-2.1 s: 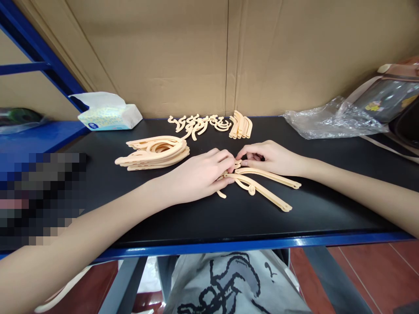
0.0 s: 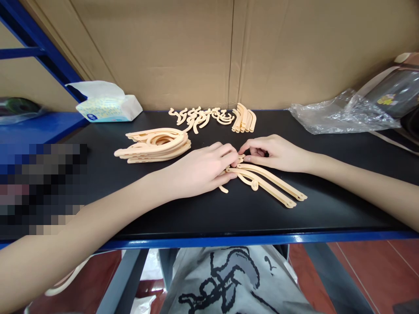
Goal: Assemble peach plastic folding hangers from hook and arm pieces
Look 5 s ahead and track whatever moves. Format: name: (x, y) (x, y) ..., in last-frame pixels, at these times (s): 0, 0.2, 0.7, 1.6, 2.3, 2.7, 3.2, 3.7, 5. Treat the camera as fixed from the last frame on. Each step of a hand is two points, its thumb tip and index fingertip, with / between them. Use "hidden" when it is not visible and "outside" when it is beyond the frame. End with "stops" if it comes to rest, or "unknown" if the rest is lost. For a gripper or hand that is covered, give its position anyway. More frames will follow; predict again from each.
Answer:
left hand: (236, 174)/(234, 169) (237, 174)/(234, 169) (237, 175)/(234, 170) (236, 175)/(233, 169) (236, 175)/(233, 169) (238, 182)/(233, 169) (234, 173)/(233, 169) stops

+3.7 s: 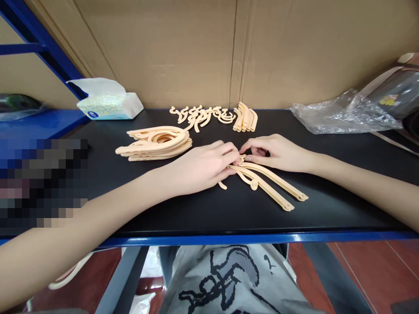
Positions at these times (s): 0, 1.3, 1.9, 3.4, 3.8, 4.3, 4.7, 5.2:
peach plastic hanger arm: (264, 186) (264, 185) (264, 186) (267, 186) (264, 186) (263, 179) (264, 176) (262, 186)
left hand: (237, 170)/(235, 168) (236, 169)/(235, 168) (235, 170)/(235, 167) (238, 174)/(230, 172) (230, 175)/(223, 176) (228, 176)/(220, 179) (228, 172)/(223, 174) (228, 172)/(228, 173)

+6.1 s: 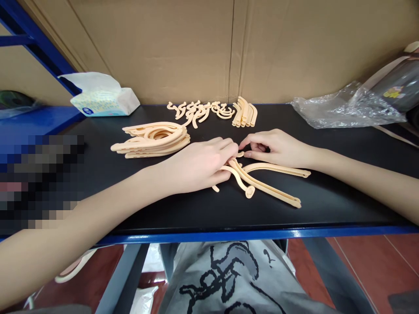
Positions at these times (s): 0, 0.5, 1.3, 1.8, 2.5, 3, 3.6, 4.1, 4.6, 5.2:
peach plastic hanger arm: (264, 188) (272, 193) stops

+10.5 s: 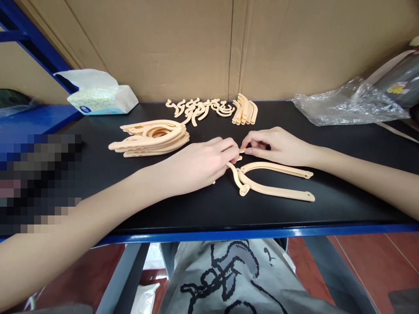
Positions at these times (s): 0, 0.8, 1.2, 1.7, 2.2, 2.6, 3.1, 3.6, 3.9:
large peach plastic hanger hook: (233, 168) (234, 169) (234, 168) (225, 161) (224, 151) (234, 142) (235, 144) (236, 142) (239, 131)
small curved peach plastic clip: (242, 151) (244, 146) (244, 145) (243, 143) (243, 145) (244, 147) stops
left hand: (227, 164)/(231, 166) (231, 166)/(231, 168) (231, 167)/(229, 171) (226, 161)/(228, 166) (224, 151)/(228, 156) (230, 142)/(233, 142) (232, 143)/(231, 145) (235, 143)/(231, 145) (230, 138)/(231, 128)
right hand: (246, 152)/(244, 153) (250, 137)/(250, 145) (252, 139)/(250, 142) (246, 149)/(248, 146) (247, 150)/(246, 147) (246, 152)/(244, 150) (245, 147)/(246, 152) (243, 154)/(248, 157) (247, 145)/(251, 149)

